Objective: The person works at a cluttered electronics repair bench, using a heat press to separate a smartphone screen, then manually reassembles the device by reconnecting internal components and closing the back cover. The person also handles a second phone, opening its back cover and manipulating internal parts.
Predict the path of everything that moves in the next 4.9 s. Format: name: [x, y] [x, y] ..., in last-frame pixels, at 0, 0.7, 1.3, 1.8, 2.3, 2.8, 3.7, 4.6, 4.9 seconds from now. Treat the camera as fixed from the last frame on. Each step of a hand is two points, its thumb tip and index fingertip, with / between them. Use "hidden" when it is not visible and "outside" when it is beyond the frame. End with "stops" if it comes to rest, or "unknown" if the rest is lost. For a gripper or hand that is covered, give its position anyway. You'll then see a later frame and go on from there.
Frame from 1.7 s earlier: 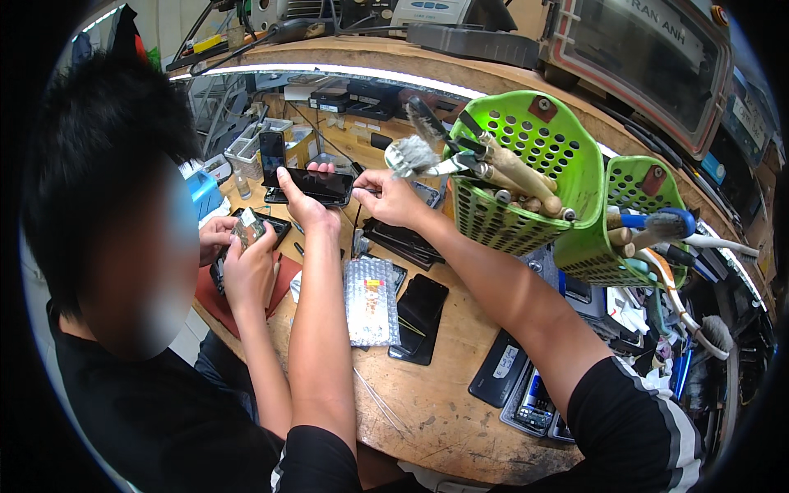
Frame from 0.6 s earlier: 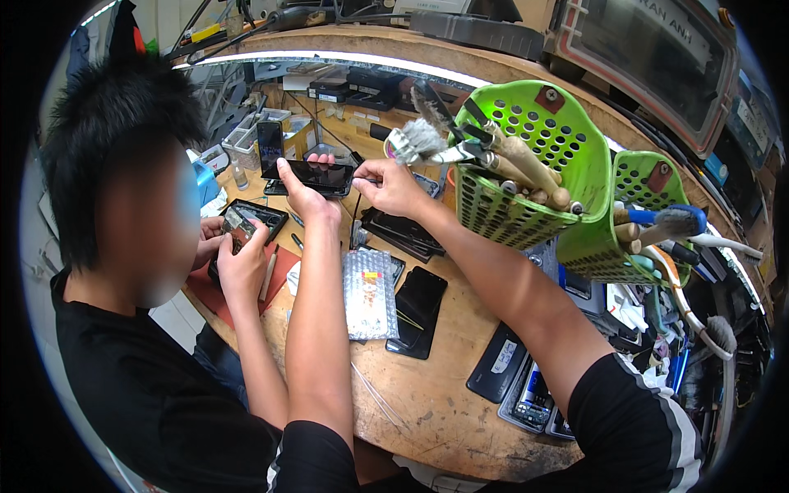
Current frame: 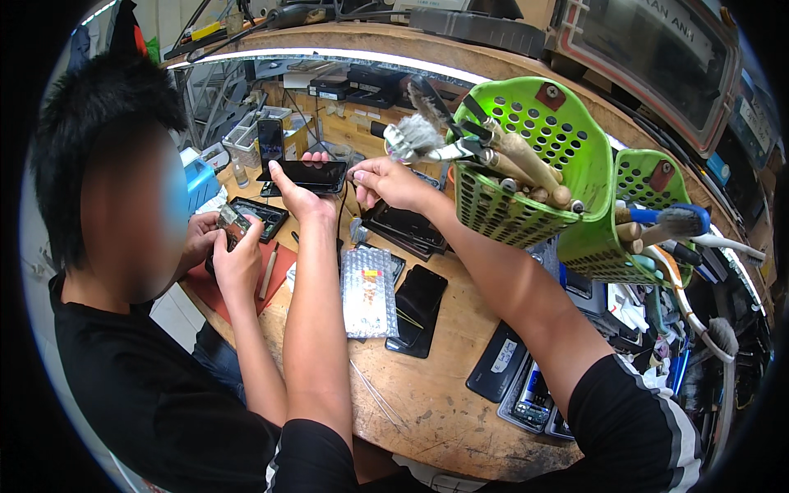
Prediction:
black smartphone: [309, 176] [313, 170] [274, 162] [370, 239] [584, 464] [602, 458] [599, 438] [589, 456] [581, 456]
black charging cable: [345, 192] [349, 210] hidden hidden hidden hidden hidden hidden hidden
left hand: [262, 163]/[301, 154] [267, 157]/[305, 147] [245, 144]/[271, 132] [317, 209]/[374, 202] [584, 466]/[593, 428] [611, 455]/[611, 421] [577, 439]/[588, 413] [565, 481]/[560, 469] [548, 483]/[543, 468]
right hand: [353, 174]/[346, 181] [374, 170]/[377, 151] [517, 427]/[504, 393] [625, 454]/[626, 434] [620, 480]/[635, 444] [602, 489]/[638, 446] [601, 469]/[616, 429] [593, 475]/[604, 439] [589, 473]/[596, 439]

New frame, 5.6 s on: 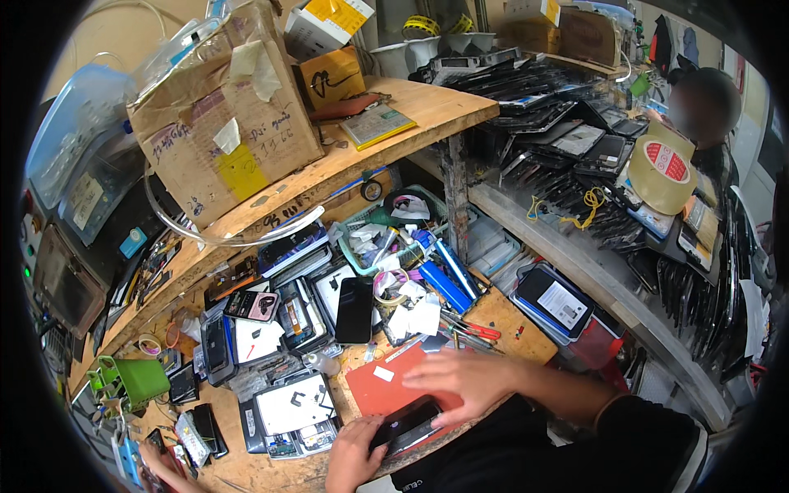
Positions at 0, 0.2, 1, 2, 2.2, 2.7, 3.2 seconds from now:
left hand: [384, 445]/[378, 416] [383, 441]/[380, 421] [382, 428]/[375, 414] [382, 434]/[371, 416] [403, 462]/[378, 418] [395, 463]/[368, 414] [332, 474]/[299, 455]
right hand: [432, 416]/[405, 382] [414, 194]/[402, 167] [454, 74]/[448, 41] [434, 439]/[430, 428] [457, 444]/[459, 437] [446, 433]/[413, 392] [426, 447]/[379, 421]

